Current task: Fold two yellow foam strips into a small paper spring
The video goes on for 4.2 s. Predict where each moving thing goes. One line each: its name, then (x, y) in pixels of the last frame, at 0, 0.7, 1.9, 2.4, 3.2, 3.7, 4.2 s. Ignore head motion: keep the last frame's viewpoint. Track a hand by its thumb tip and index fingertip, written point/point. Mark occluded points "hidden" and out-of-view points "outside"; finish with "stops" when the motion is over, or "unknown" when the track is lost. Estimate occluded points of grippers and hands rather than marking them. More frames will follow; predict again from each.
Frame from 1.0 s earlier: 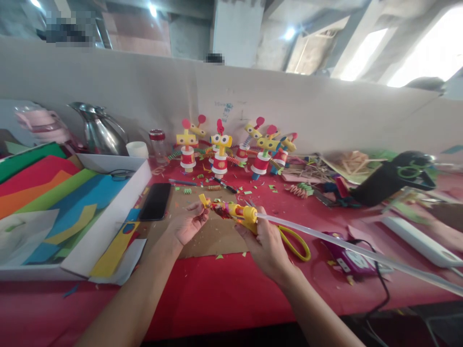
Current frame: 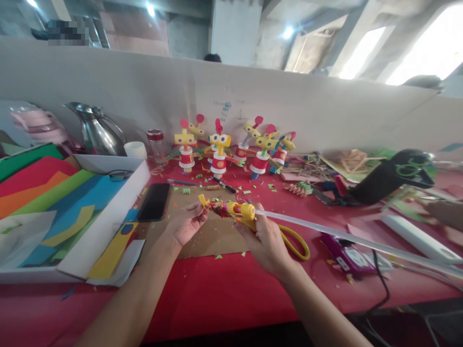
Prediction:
yellow folded foam strip spring: (203, 200) (204, 201) (204, 202) (207, 202) (212, 204) (201, 201) (207, 212)
yellow hot glue gun: (241, 211) (242, 209) (282, 208) (287, 209) stops
left hand: (205, 206)/(201, 204) (206, 206)/(201, 204) (204, 205)/(204, 202) (208, 207)/(205, 203) (213, 207)/(211, 206) (203, 203)/(201, 201) (203, 216)/(208, 215)
right hand: (240, 222)/(243, 214) (242, 222)/(244, 216) (282, 207)/(288, 208) (209, 210)/(212, 206) (222, 211)/(226, 202) (240, 202)/(236, 205) (239, 204)/(234, 213)

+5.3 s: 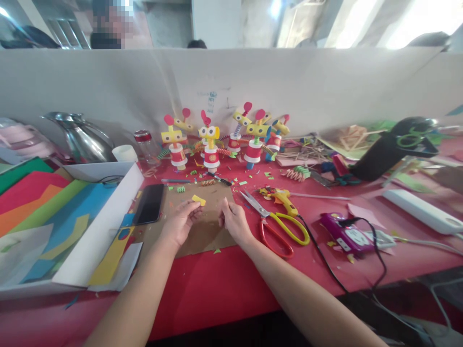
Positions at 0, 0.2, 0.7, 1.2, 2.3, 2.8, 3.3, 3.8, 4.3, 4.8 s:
yellow folded foam strip spring: (198, 200) (201, 199) (208, 204) (211, 207) (209, 205) (208, 208) (212, 210) (211, 207) (210, 202) (208, 205)
left hand: (200, 203)/(199, 202) (201, 203)/(199, 201) (209, 207)/(208, 203) (210, 208)/(209, 204) (211, 208)/(213, 206) (208, 210)/(208, 206) (213, 212)/(211, 208) (210, 208)/(210, 205) stops
right hand: (223, 199)/(220, 216) (218, 202)/(218, 205) (213, 206)/(211, 203) (215, 207)/(212, 207) (213, 207)/(213, 205) (214, 207)/(214, 206) (211, 210)/(212, 209) (212, 208)/(209, 202) (214, 206)/(213, 200) (212, 210)/(212, 209)

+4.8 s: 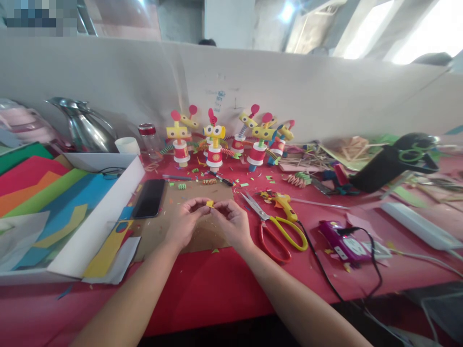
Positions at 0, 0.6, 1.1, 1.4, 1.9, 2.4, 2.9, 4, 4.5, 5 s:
yellow folded foam strip spring: (210, 203) (208, 202) (214, 207) (212, 204) (211, 206) (211, 205) (208, 202) (198, 194) stops
red and yellow handled scissors: (273, 225) (273, 225) (273, 225) (273, 225) (273, 225) (273, 225) (273, 225) (243, 229) (231, 232) (231, 233)
left hand: (211, 207)/(210, 201) (209, 205)/(209, 201) (210, 209)/(214, 204) (211, 206)/(213, 200) (211, 209)/(213, 202) (211, 208)/(211, 202) (208, 204)/(208, 200) (195, 198)/(195, 194) stops
right hand: (214, 210)/(214, 208) (213, 209)/(211, 209) (221, 199)/(215, 207) (214, 206)/(212, 204) (213, 211)/(214, 202) (214, 209)/(212, 205) (229, 217)/(226, 208) (242, 251)/(247, 216) (239, 249)/(233, 221) (236, 250)/(232, 223)

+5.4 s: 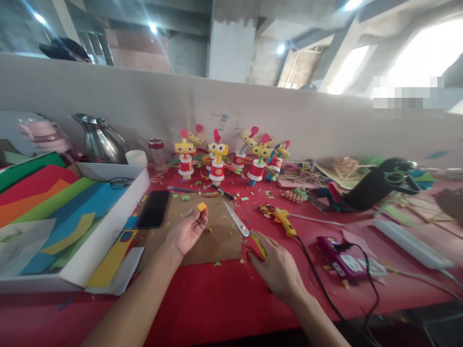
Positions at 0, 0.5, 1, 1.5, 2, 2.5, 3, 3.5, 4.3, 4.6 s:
yellow folded foam strip spring: (202, 206) (201, 208) (209, 210) (213, 215) (214, 218) (210, 219) (204, 207) (201, 206) (181, 198) (195, 202)
yellow hot glue gun: (281, 216) (281, 216) (281, 216) (281, 216) (281, 216) (281, 216) (280, 218) (281, 210) (244, 218) (247, 219)
red and yellow handled scissors: (248, 238) (260, 236) (267, 243) stops
left hand: (199, 209)/(200, 206) (203, 209)/(203, 208) (211, 216)/(208, 206) (213, 217)/(211, 209) (214, 217)/(212, 213) (212, 218)/(210, 215) (201, 212)/(201, 202) (199, 210)/(199, 201) (182, 201)/(180, 196) (194, 206)/(191, 199)
right hand: (251, 249)/(250, 231) (266, 247)/(262, 234) (220, 215)/(217, 210) (216, 222)/(215, 211) (217, 222)/(212, 214) (220, 222)/(215, 219) (286, 215)/(289, 224) (278, 219)/(279, 216) (242, 221)/(238, 224) (238, 227)/(236, 226)

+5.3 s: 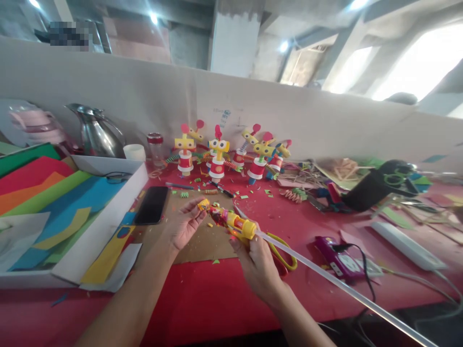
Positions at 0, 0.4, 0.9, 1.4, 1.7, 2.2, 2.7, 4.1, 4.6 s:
yellow folded foam strip spring: (204, 203) (205, 205) (204, 206) (204, 206) (202, 203) (193, 202) hidden hidden hidden
yellow hot glue gun: (237, 225) (235, 229) (232, 231) (242, 227) (275, 207) (270, 214) (275, 217) stops
left hand: (201, 207)/(199, 198) (203, 208)/(201, 199) (203, 209)/(201, 200) (202, 209)/(200, 200) (199, 203)/(197, 197) (196, 202)/(190, 200) (200, 227)/(203, 228) (192, 235)/(203, 230) (190, 236)/(200, 235)
right hand: (234, 239)/(231, 226) (233, 240)/(232, 224) (233, 242)/(230, 226) (240, 237)/(239, 229) (268, 206)/(269, 215) (272, 215)/(271, 216) (221, 245)/(221, 251) (206, 240)/(196, 223) (206, 239)/(195, 226)

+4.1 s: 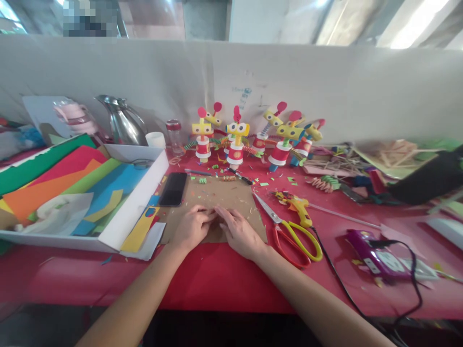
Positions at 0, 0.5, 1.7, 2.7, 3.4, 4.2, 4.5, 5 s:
yellow folded foam strip spring: hidden hidden (203, 193) (211, 192) (206, 188) (221, 177) (232, 183) (224, 185)
left hand: (211, 219)/(222, 215) (209, 220)/(219, 220) (201, 193)/(209, 189) (215, 194)/(214, 185) (212, 194)/(209, 178) (222, 184)/(223, 174) (230, 184)/(232, 177) (214, 188)/(217, 180)
right hand: (224, 225)/(214, 207) (225, 223)/(213, 210) (226, 215)/(211, 209) (232, 209)/(230, 210) (228, 209)/(225, 206) (210, 242)/(216, 246) (211, 241)/(218, 245) (218, 237)/(206, 231)

